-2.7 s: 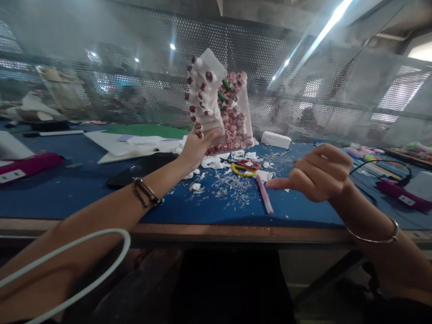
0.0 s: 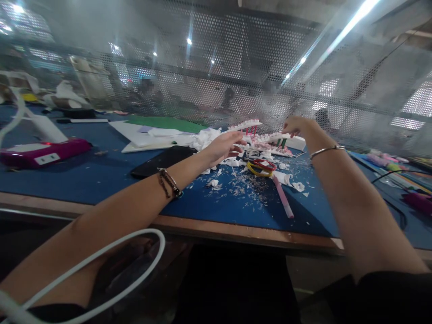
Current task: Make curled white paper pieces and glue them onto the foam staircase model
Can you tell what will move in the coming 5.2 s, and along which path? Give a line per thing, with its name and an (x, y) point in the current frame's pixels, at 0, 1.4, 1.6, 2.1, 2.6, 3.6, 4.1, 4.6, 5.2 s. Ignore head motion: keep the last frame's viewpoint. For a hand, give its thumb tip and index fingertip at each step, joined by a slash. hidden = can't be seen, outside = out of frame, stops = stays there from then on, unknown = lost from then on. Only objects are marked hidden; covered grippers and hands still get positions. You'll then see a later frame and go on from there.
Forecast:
foam staircase model: (260, 138) (269, 133) stops
white paper strip: (282, 178) (282, 178) (282, 178) (281, 178) (280, 172) (285, 158) (284, 150) (280, 157) (272, 159)
small white paper scrap: hidden hidden hidden (197, 170) (197, 170) (197, 170) (194, 172) (210, 164) hidden
left hand: (244, 136)/(245, 136) (266, 156)/(262, 159) (256, 145)/(253, 151) (223, 132)/(218, 133) (229, 154)/(232, 148) (209, 180)/(215, 176) (199, 175)/(208, 171) (218, 156)/(214, 160) (278, 158)/(276, 150)
right hand: (273, 120)/(275, 122) (270, 153)/(269, 149) (278, 151)/(275, 149) (281, 185)/(277, 179) (286, 171)/(279, 168) (292, 157)/(285, 156) (295, 153)/(287, 153) (289, 160)/(280, 160) (284, 162)/(276, 159)

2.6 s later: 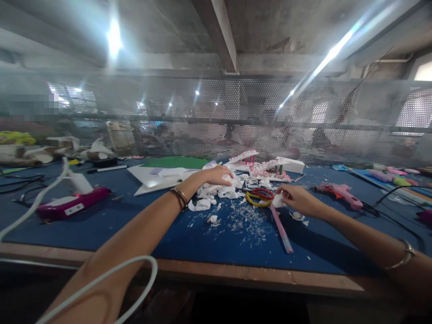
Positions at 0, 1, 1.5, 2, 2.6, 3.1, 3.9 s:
white paper strip: (278, 200) (280, 186) (276, 179) (273, 187) (264, 191) (261, 179) (246, 219)
small white paper scrap: (200, 205) (200, 205) (196, 207) (210, 199) hidden hidden hidden
left hand: (229, 186)/(231, 180) (210, 215)/(216, 209) (201, 211)/(209, 205) (217, 190)/(214, 194) (270, 190)/(268, 181) (250, 164)/(251, 169) (225, 222)/(232, 225)
right hand: (284, 198)/(277, 196) (287, 184)/(280, 183) (288, 181)/(281, 181) (283, 188)/(276, 188) (277, 191)/(269, 189) (278, 188)/(275, 183) (283, 226)/(272, 231)

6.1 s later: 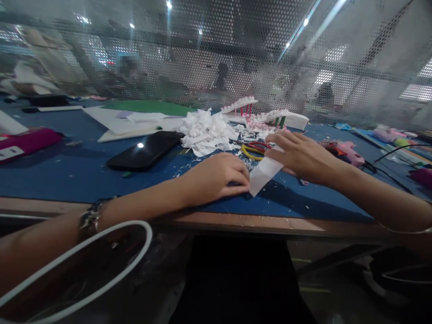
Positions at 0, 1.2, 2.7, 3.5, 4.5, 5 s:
white paper strip: (265, 172) (264, 169) (251, 129) (248, 164) stops
left hand: (249, 183)/(249, 186) (238, 190)/(238, 192) (275, 114)/(268, 114) (255, 192)/(251, 197) (262, 197)/(256, 193) (261, 191)/(254, 193)
right hand: (274, 153)/(267, 149) (251, 192)/(251, 190) (272, 117)/(274, 121) (263, 192)/(267, 194) (266, 192)/(264, 193) (267, 189)/(265, 192)

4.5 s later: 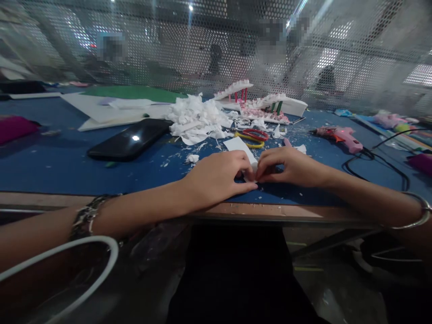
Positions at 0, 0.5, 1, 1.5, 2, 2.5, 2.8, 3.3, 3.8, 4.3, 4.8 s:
white paper strip: (242, 151) (241, 151) (242, 151) (243, 151) (244, 150) (287, 138) (284, 140) (283, 142) (284, 144) (281, 145) (279, 142)
left hand: (255, 185)/(249, 182) (254, 179)/(247, 182) (250, 182)/(247, 185) (251, 181)/(245, 183) (257, 155)/(251, 156) (282, 113)/(275, 115) (278, 117)/(271, 122) (276, 116)/(273, 120) (276, 119)/(267, 125) (279, 120)/(272, 122) (277, 116)/(274, 117)
right hand: (260, 180)/(258, 182) (261, 178)/(259, 180) (260, 176)/(257, 178) (259, 178)/(258, 180) (261, 151)/(261, 155) (278, 109)/(279, 110) (275, 117)/(274, 111) (276, 121)/(271, 120) (277, 120)/(273, 122) (275, 120)/(276, 120) (275, 114)/(280, 113)

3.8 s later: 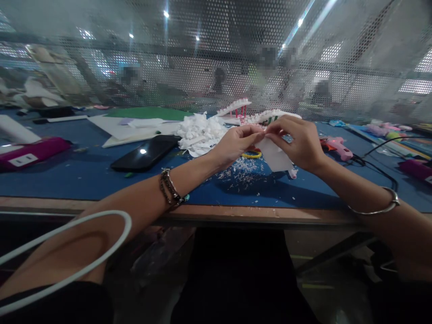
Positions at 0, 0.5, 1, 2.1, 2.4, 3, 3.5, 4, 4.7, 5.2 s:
white paper strip: (275, 154) (273, 155) (271, 153) (269, 151) (270, 150) (269, 150) (273, 143) (271, 144) (274, 151) (269, 152)
left hand: (267, 134)/(261, 138) (269, 135)/(265, 136) (267, 132)/(266, 132) (267, 130)/(262, 128) (269, 130)/(264, 132) (269, 130)/(263, 133) (268, 132)/(261, 136) (270, 136)/(264, 138) (268, 131)/(266, 131) (268, 129)/(264, 129)
right hand: (268, 134)/(265, 136) (267, 135)/(268, 135) (265, 130)/(270, 129) (265, 129)/(270, 134) (266, 129)/(268, 132) (266, 133)/(271, 124) (270, 133)/(263, 135) (266, 135)/(271, 134) stops

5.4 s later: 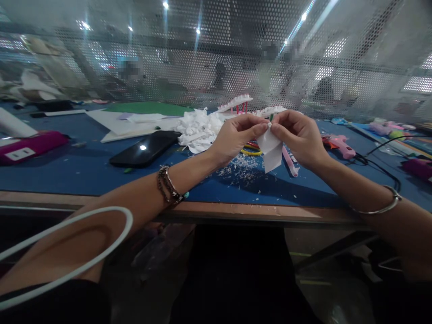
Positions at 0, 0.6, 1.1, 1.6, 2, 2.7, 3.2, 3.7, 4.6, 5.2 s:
white paper strip: (271, 149) (272, 149) (274, 150) (276, 150) (273, 146) (276, 149) (275, 147) (275, 145) (275, 141) (279, 141)
left hand: (271, 124)/(266, 127) (268, 125)/(263, 125) (271, 129)/(264, 131) (274, 133)/(266, 130) (269, 127)/(264, 126) (269, 128)/(266, 125) (269, 128)/(267, 129) (275, 129)/(268, 130) (274, 132)/(267, 134) (272, 127)/(268, 125)

